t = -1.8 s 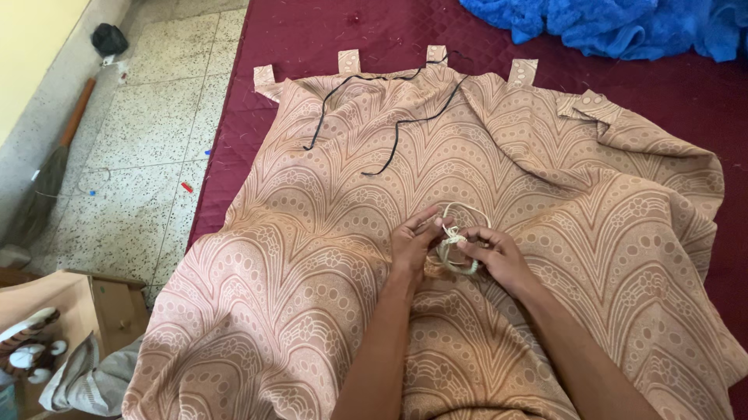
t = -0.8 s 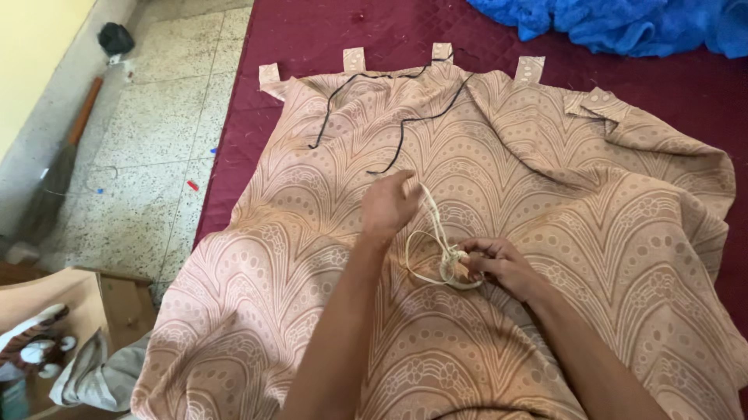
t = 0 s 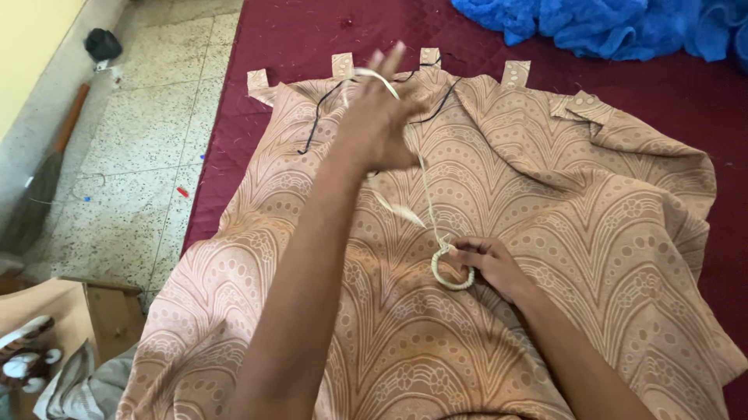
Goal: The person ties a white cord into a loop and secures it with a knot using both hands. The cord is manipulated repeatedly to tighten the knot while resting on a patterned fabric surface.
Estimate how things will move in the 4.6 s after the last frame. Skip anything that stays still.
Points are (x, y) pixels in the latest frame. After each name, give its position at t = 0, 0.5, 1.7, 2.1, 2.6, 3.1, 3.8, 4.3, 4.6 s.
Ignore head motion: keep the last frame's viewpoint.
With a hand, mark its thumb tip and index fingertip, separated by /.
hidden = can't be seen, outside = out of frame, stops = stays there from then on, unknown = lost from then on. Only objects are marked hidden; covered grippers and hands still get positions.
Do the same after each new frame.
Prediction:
white cord with wrapped loop: (446, 249) (475, 223) (449, 242) (450, 243) (448, 244) (450, 242) (449, 244) stops
left hand: (420, 156)/(429, 93) (383, 150)/(374, 143) (440, 233)/(440, 231) (443, 230)/(441, 231) (445, 228)/(439, 234) (434, 229)/(427, 227) (434, 229)/(431, 231) (434, 225)/(427, 230) (432, 220)/(431, 226)
right hand: (456, 252)/(448, 249) (484, 222)/(479, 222) (459, 246)/(452, 248) (460, 246)/(454, 248) (459, 248)/(453, 250) (460, 246)/(453, 249) (461, 248)/(452, 248) (457, 250)/(451, 251) (454, 251)/(449, 254)

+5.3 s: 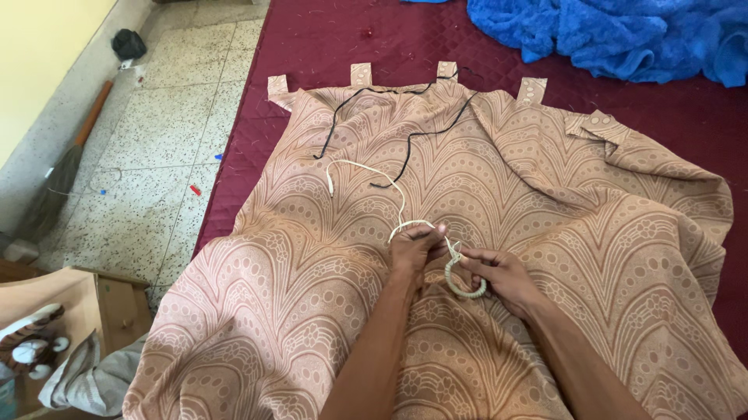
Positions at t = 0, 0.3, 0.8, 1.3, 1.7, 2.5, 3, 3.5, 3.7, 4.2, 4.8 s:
white cord with wrapped loop: (456, 257) (455, 258) (454, 257) (475, 259) (479, 248) (480, 245) (492, 233) (490, 234) stops
left hand: (442, 228)/(439, 230) (445, 228)/(441, 231) (458, 230)/(449, 232) (486, 257)/(477, 255) (480, 269)/(485, 256) (484, 264)/(488, 259) (470, 280)/(473, 289) (494, 242)/(487, 236) (492, 242)/(484, 240) (491, 243)/(485, 240) (489, 250)/(482, 246)
right hand: (468, 265)/(460, 252) (466, 262)/(459, 255) (464, 260)/(456, 258) (478, 251)/(469, 251) (486, 243)/(477, 244) (491, 242)/(483, 238) (514, 226)/(504, 225) (500, 232)/(491, 230) stops

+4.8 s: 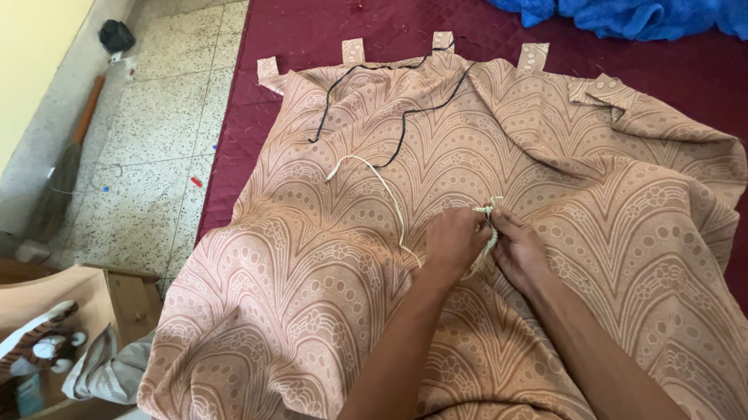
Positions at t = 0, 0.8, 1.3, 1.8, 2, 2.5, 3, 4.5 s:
white cord with wrapped loop: (490, 218) (480, 220) (473, 222) (467, 225) stops
left hand: (489, 228)/(482, 226) (475, 223)/(476, 207) (474, 223)/(477, 211) (461, 211)/(463, 204) (461, 211)/(459, 196) (464, 213)/(459, 207) (460, 213)/(454, 212) (469, 208)/(461, 204)
right hand: (499, 212)/(489, 207) (490, 218)/(479, 211) (485, 219)/(472, 215) (479, 222)/(468, 219) (473, 221)/(459, 221) (480, 229)/(467, 230) (472, 228)/(471, 212) (473, 232)/(467, 228)

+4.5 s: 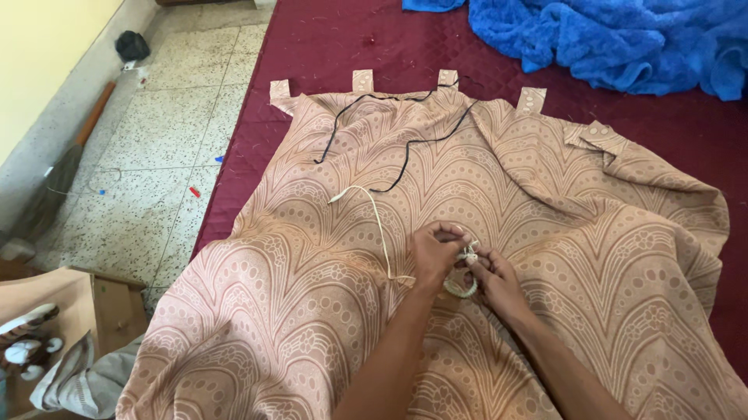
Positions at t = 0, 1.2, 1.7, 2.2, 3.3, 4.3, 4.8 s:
left hand: (470, 236)/(462, 232) (447, 239)/(453, 245) (444, 224)/(449, 225) (383, 205)/(409, 189) (433, 234)/(441, 243) (447, 237)/(444, 242) (451, 248)/(450, 238)
right hand: (472, 260)/(467, 256) (470, 263)/(462, 266) (467, 266)/(458, 270) (468, 266)/(462, 266) (466, 266)/(459, 268) stops

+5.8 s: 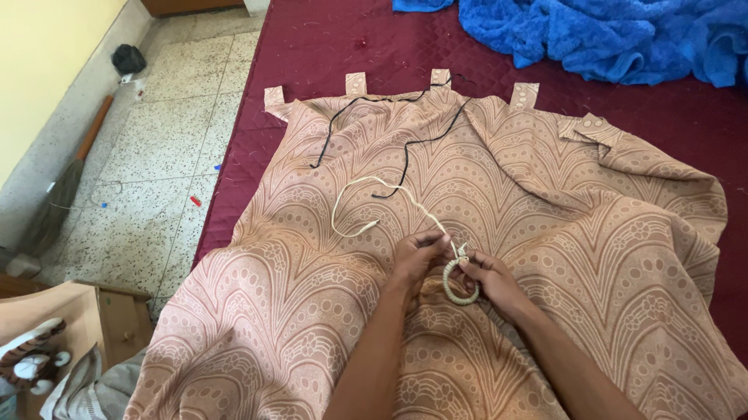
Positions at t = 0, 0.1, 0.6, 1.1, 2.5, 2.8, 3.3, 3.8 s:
white cord with wrapped loop: (457, 260) (458, 261) (457, 260) (457, 259) (470, 255) (472, 252) (486, 244) (469, 248)
left hand: (448, 239)/(451, 233) (448, 245)/(455, 231) (452, 239)/(452, 239) (451, 236)/(449, 235) (474, 271)/(471, 259) (476, 272)/(457, 258) (439, 259)/(443, 269) (456, 259)/(461, 251)
right hand: (465, 263)/(454, 267) (463, 261)/(454, 266) (462, 262)/(454, 268) (462, 260)/(452, 267) (480, 252)/(471, 254) (483, 250)/(475, 251) (492, 240)/(482, 242) (475, 249)/(466, 249)

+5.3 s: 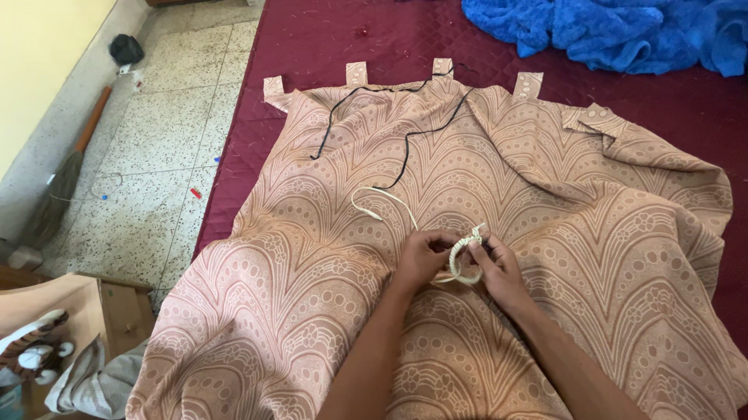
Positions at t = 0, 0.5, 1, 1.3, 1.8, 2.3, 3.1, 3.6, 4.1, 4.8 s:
white cord with wrapped loop: (467, 243) (461, 248) (458, 251) (456, 253) (452, 256) (457, 254) (458, 253) (454, 256) (456, 256) (460, 257)
left hand: (460, 249)/(463, 240) (451, 248)/(457, 239) (448, 247)/(452, 238) (446, 244)/(448, 236) (442, 247)/(452, 238) (446, 243)/(449, 231) (442, 228)/(451, 198) (424, 186)/(384, 155) (420, 187)/(410, 160) (396, 208)/(371, 207)
right hand: (473, 244)/(465, 246) (466, 251)/(461, 256) (468, 246)/(462, 259) (462, 246)/(459, 263) (459, 246)/(458, 265) (465, 245)/(467, 264) stops

